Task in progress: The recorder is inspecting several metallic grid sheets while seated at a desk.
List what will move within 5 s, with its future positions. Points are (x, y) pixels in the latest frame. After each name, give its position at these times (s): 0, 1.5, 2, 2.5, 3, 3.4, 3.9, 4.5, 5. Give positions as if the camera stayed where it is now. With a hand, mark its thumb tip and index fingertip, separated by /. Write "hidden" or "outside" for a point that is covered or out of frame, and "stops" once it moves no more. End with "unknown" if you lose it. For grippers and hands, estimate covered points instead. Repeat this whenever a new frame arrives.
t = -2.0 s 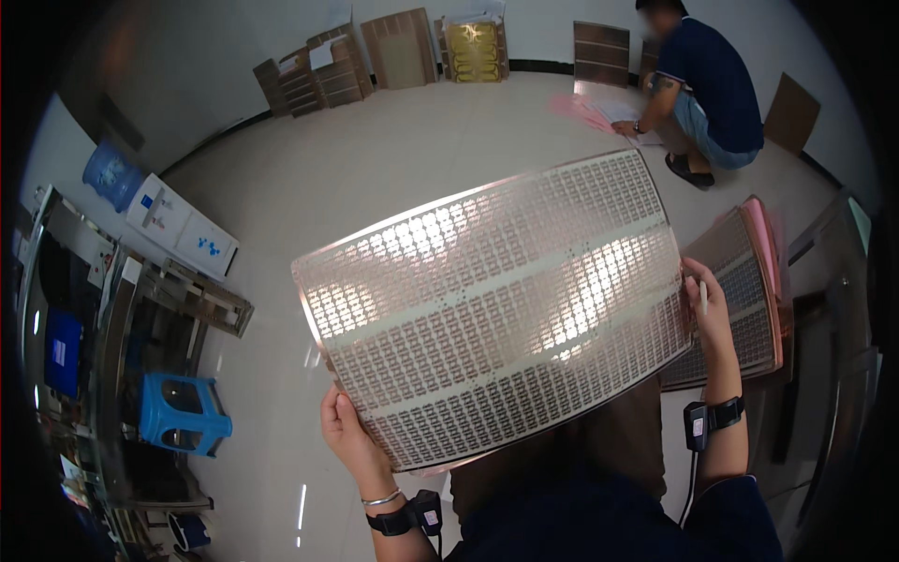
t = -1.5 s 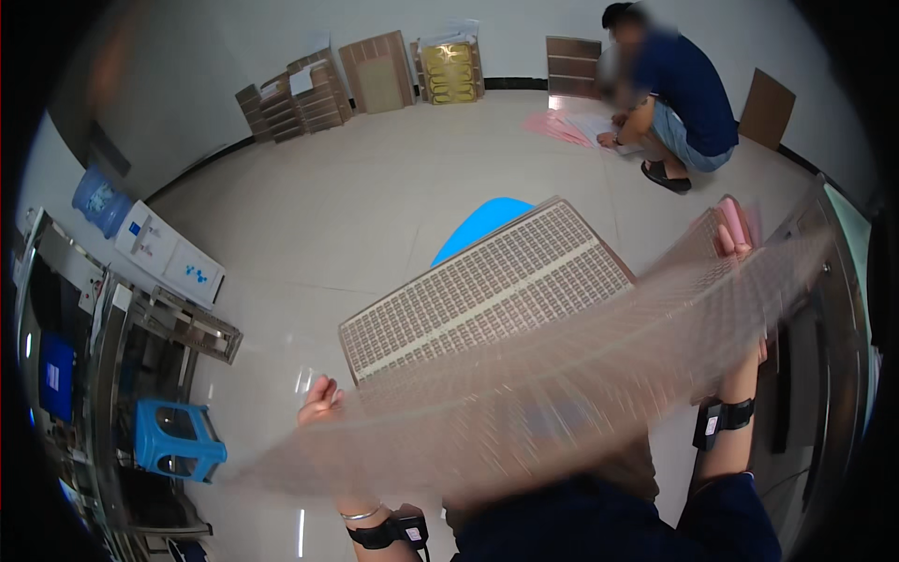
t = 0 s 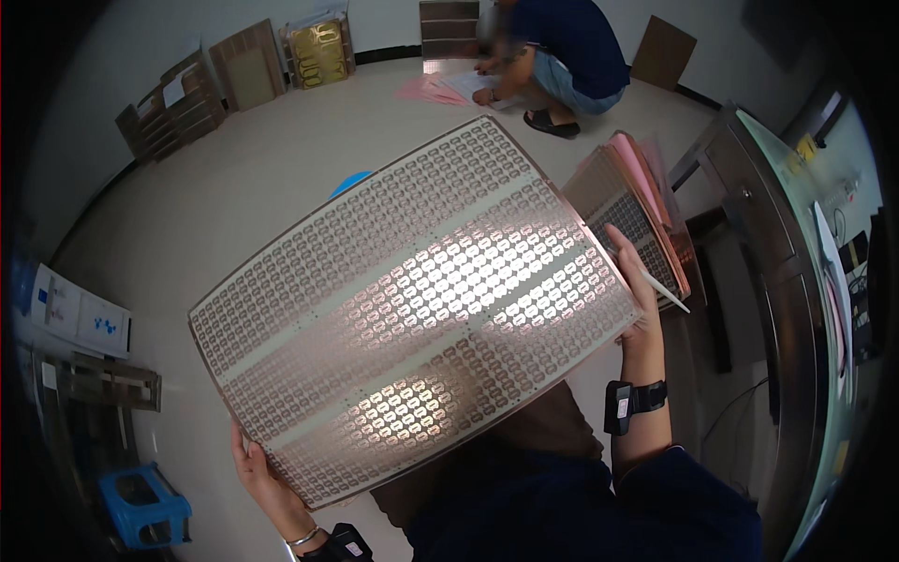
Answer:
metallic grid sheet: (414, 309) (304, 357) (373, 402) (444, 335) (349, 357) (346, 356) (444, 197) (618, 218) (609, 253)
white pen: (663, 291) (667, 273) (680, 275) (693, 278) (662, 296) (666, 295) (729, 312) (689, 262) (638, 237)
left hand: (253, 439)/(239, 417) (212, 446)/(209, 427) (268, 436)/(253, 413) (271, 435)/(262, 414) (241, 442)/(229, 428) (237, 442)/(225, 428) (220, 421)/(201, 393) (257, 445)/(248, 431) (258, 453)/(249, 437)
right hand: (628, 248)/(607, 229) (621, 237)/(612, 232) (660, 219)/(643, 200) (666, 229)/(634, 212) (624, 281)/(604, 258) (631, 275)/(608, 247) (712, 246)/(691, 224) (681, 213)/(680, 207) (643, 220)/(645, 200)

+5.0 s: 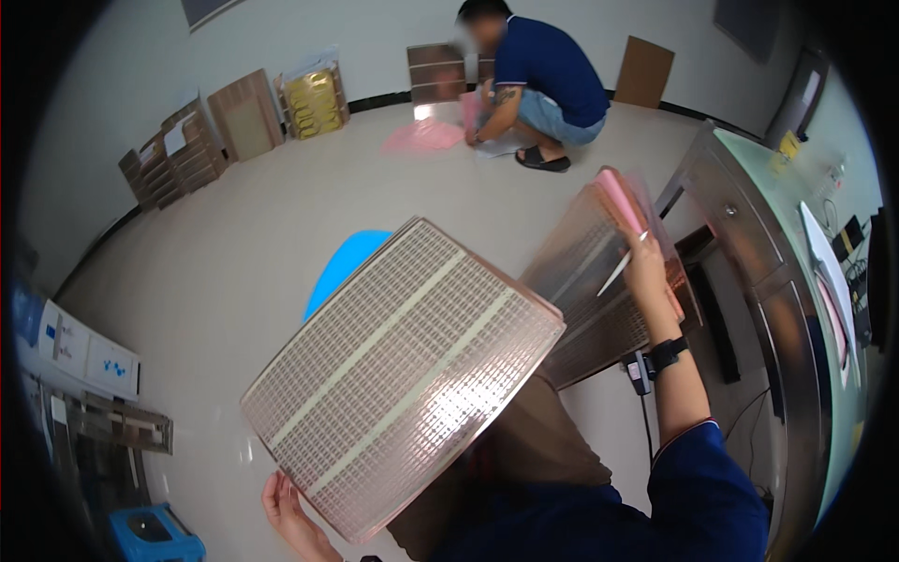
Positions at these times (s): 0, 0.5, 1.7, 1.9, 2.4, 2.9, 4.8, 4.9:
metallic grid sheet: (590, 288) (595, 264) stops
metallic grid sheet: (405, 372) (393, 379) (390, 377) (393, 369) (387, 380) (442, 441) (422, 357) (423, 356)
white pen: (621, 267) (549, 361) (601, 328) (604, 330) (607, 327) hidden (645, 331) (646, 331)
left hand: (285, 488)/(275, 475) (303, 486)/(298, 473) (260, 480)/(266, 465) (260, 479)/(263, 464) (250, 483)/(256, 474) (242, 475)/(234, 459) (276, 472)/(268, 452) (276, 472)/(268, 452)
right hand: (624, 250)/(624, 232) (547, 325)/(538, 312) (571, 308)/(562, 293) (571, 309)/(563, 295) (564, 309)/(552, 311) (607, 261)/(595, 248) (611, 298)/(591, 282) (612, 298)/(590, 282)

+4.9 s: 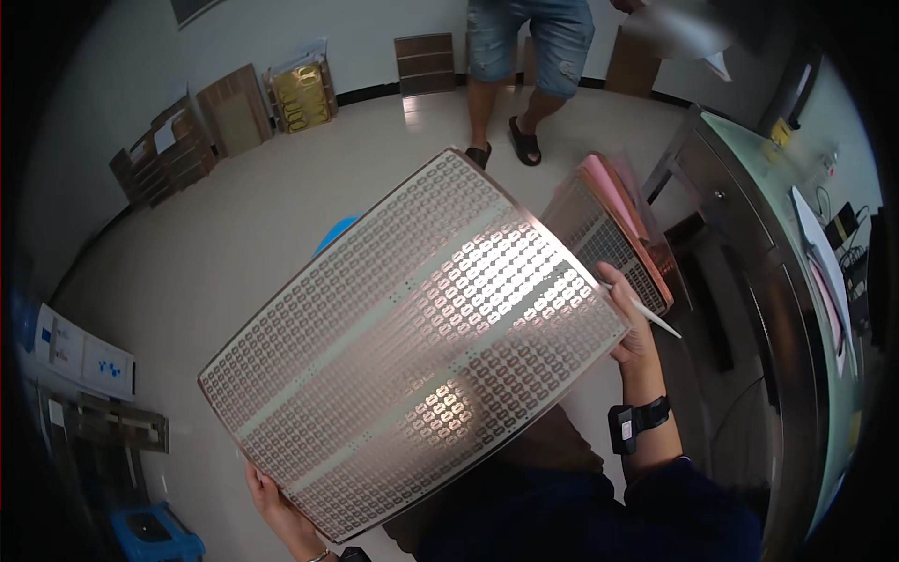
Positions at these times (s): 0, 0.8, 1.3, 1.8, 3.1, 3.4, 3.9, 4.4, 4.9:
metallic grid sheet: (414, 347) (404, 352) (395, 371) (400, 376) (465, 370) (398, 331) (413, 299) (428, 319) (399, 258)
white pen: (656, 319) (639, 320) (627, 311) (641, 300) (673, 274) (636, 307) (651, 360) (627, 341) (595, 350)
left hand: (262, 472)/(254, 451) (258, 483)/(252, 466) (271, 484)/(260, 462) (267, 482)/(263, 462) (272, 472)/(260, 438) (241, 462)/(251, 421) (411, 447)/(390, 407) (321, 447)/(334, 403) (326, 438)/(323, 410)
right hand: (619, 283)/(595, 266) (596, 309)/(584, 283) (592, 291)/(581, 286) (608, 274)/(594, 268) (629, 240)/(602, 236) (590, 283)/(565, 273) (613, 339)/(587, 319) (589, 334)/(558, 307) (553, 329)/(523, 306)

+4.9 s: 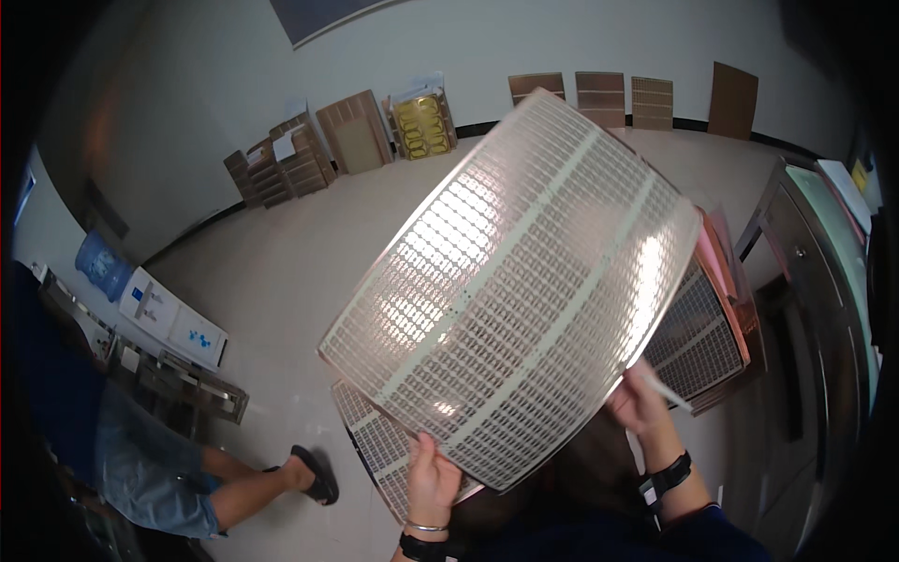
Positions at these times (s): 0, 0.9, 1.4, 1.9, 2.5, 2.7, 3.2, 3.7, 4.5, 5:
metallic grid sheet: (517, 292) (547, 366) (543, 364) (542, 429) (494, 394) (472, 388) (442, 382) (496, 370) (691, 268) (683, 323)
white pen: (669, 392) (725, 368) (722, 357) (741, 357) (758, 356) (761, 367) (727, 366) (710, 379) (746, 329) (708, 330)
left hand: (422, 434)/(425, 411) (340, 446)/(352, 435) (320, 447)/(333, 438) (359, 432)/(355, 411) (399, 443)/(399, 417) (384, 438)/(382, 411) (352, 443)/(346, 416) (332, 452)/(325, 432) (363, 457)/(351, 440) (369, 461)/(357, 447)
right hand: (636, 369)/(615, 347) (690, 340)/(670, 330) (685, 339)/(660, 335) (736, 297)/(724, 305) (736, 325)/(719, 309) (736, 332)/(722, 312) (697, 351)/(683, 336) (671, 369)/(657, 350) (734, 293)/(735, 279) (706, 319)/(712, 299)

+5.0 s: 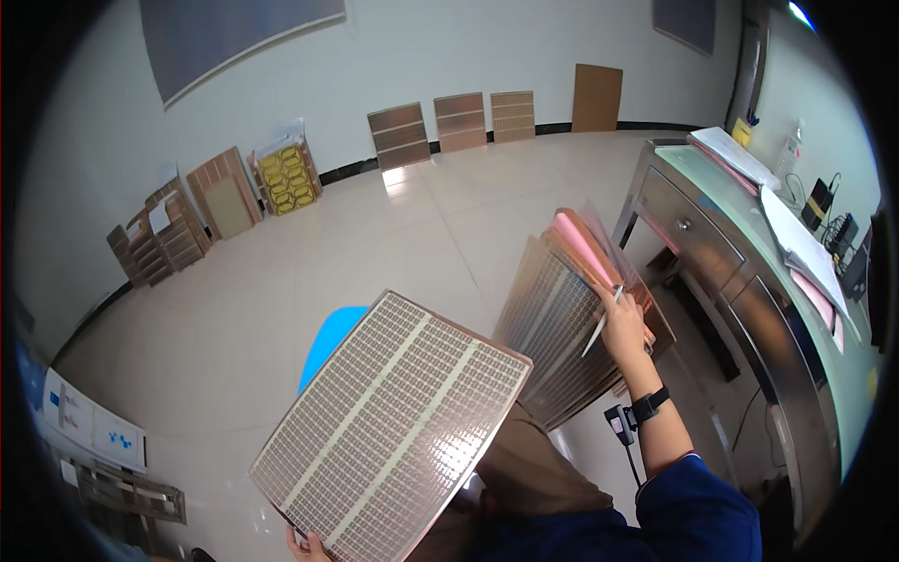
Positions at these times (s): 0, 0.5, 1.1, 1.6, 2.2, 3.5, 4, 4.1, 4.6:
metallic grid sheet: (391, 424) (380, 437) (399, 420) (426, 432) (449, 445) (418, 414) (408, 409) (408, 403) (405, 413)
white pen: (603, 322) (523, 384) (613, 341) (601, 364) (629, 325) (647, 336) (624, 351) (623, 352) (615, 357)
left hand: (312, 533)/(296, 523) (293, 533)/(289, 523) (275, 530)/(278, 514) (274, 536)/(279, 523) (235, 546)/(228, 525) (304, 526)/(288, 500) (299, 529)/(282, 511) (300, 528)/(283, 511) (279, 530)/(262, 512)
right hand: (597, 312)/(599, 293) (515, 368)/(508, 350) (575, 332)/(561, 325) (557, 354)/(539, 352) (586, 282)/(578, 278) (609, 317)/(588, 300) (586, 339)/(563, 317) (584, 342)/(560, 320) (574, 353)/(554, 343)

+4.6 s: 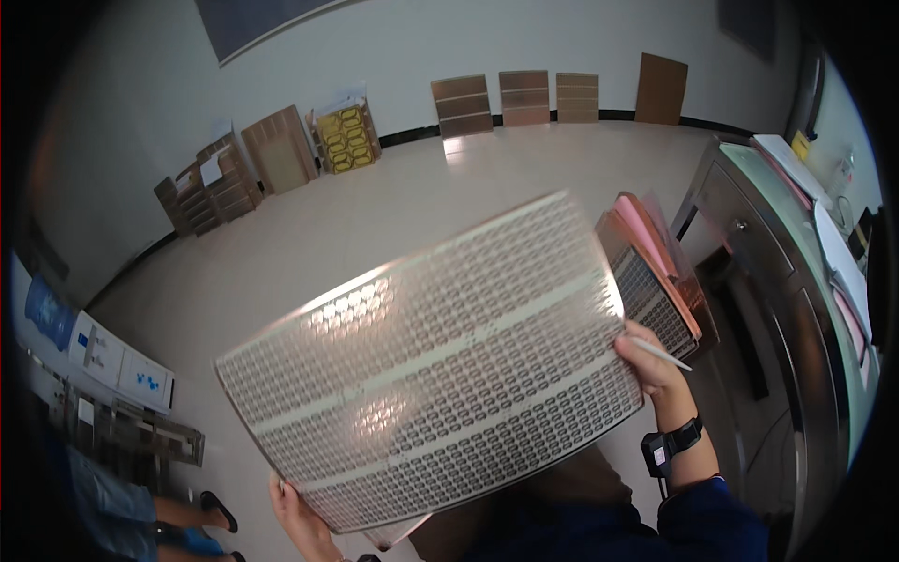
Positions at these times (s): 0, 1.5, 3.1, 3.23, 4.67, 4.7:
metallic grid sheet: (442, 379) (636, 284) stops
metallic grid sheet: hidden (425, 397) (499, 397) (503, 394) (448, 371) (445, 370)
white pen: (660, 353) (584, 347) hidden hidden (684, 349) (682, 349)
left hand: (291, 483)/(278, 463) (317, 488)/(311, 480) (322, 478)/(317, 457) (325, 484)/(332, 459) (306, 490)/(297, 471) (305, 490)/(297, 472)
right hand: (621, 341)/(602, 328) (576, 332)/(572, 309) (697, 412)/(688, 391) (696, 395)/(685, 374) (663, 320)/(656, 287) (661, 321)/(654, 288)

